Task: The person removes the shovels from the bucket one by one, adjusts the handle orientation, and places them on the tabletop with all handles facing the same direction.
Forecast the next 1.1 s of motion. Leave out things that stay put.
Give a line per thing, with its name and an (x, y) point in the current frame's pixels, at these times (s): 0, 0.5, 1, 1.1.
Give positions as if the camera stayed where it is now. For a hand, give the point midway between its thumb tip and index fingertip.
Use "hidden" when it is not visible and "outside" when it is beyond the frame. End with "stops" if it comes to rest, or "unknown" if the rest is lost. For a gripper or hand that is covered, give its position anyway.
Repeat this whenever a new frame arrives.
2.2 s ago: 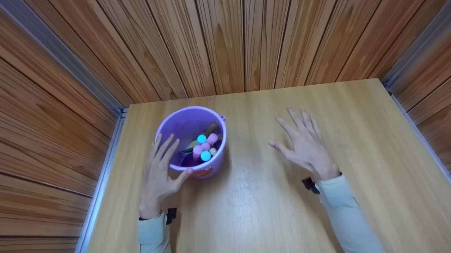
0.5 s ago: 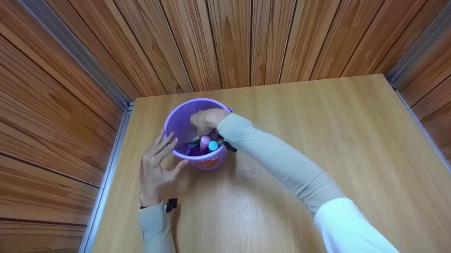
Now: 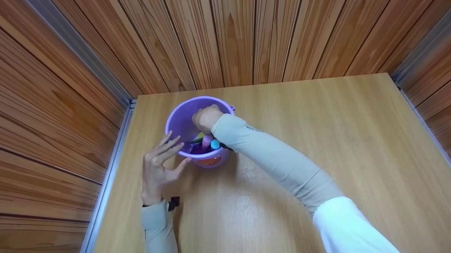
right hand: (207, 129) (212, 124) (218, 116) (219, 115)

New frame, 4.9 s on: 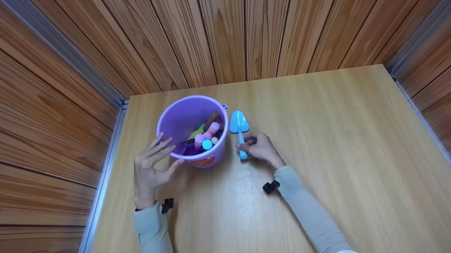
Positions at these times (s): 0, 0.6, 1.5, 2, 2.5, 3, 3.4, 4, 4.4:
light blue toy shovel: (240, 134) (241, 135) (236, 154) stops
yellow shovel with wooden handle: (202, 129) (202, 129) (202, 129) (202, 129) (202, 129) (194, 135) (194, 134) (195, 121) (201, 113)
right hand: (243, 143) (245, 147) (229, 105) (201, 113) (199, 126) (210, 131) (207, 129) (209, 122) (212, 123)

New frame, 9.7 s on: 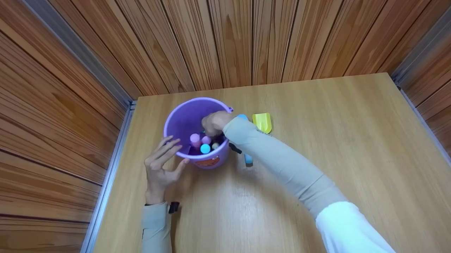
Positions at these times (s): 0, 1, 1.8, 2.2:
green shovel with wooden handle: hidden hidden (203, 123) (212, 111)
right hand: (215, 135) (210, 133) (214, 124) (219, 115)

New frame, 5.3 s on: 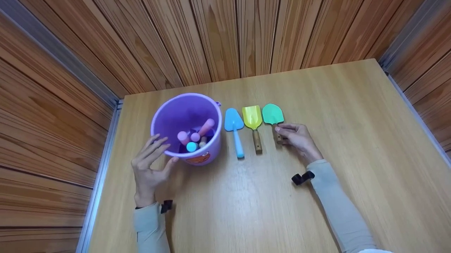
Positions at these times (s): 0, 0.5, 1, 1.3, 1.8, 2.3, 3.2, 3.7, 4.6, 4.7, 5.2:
purple shovel with pink handle: (204, 129) (204, 129) (204, 129) (204, 129) (204, 129) (204, 129) hidden hidden (210, 130) (211, 129) (219, 117)
right hand: (280, 128) (280, 132) (279, 132) (280, 132) (259, 111) (203, 110) (203, 135) (205, 133) (221, 126) (223, 126) (232, 121)

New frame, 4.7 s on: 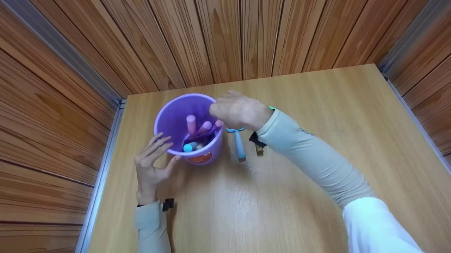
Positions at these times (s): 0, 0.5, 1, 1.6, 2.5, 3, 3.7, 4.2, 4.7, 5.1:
purple shovel with pink handle: (214, 129) (222, 117) (236, 107) (262, 103) (289, 110) (293, 119) (294, 122) stops
right hand: (225, 126) (235, 122) (254, 114) (279, 117) (295, 123) (297, 130) (298, 132) (297, 132) (298, 120) (277, 104)

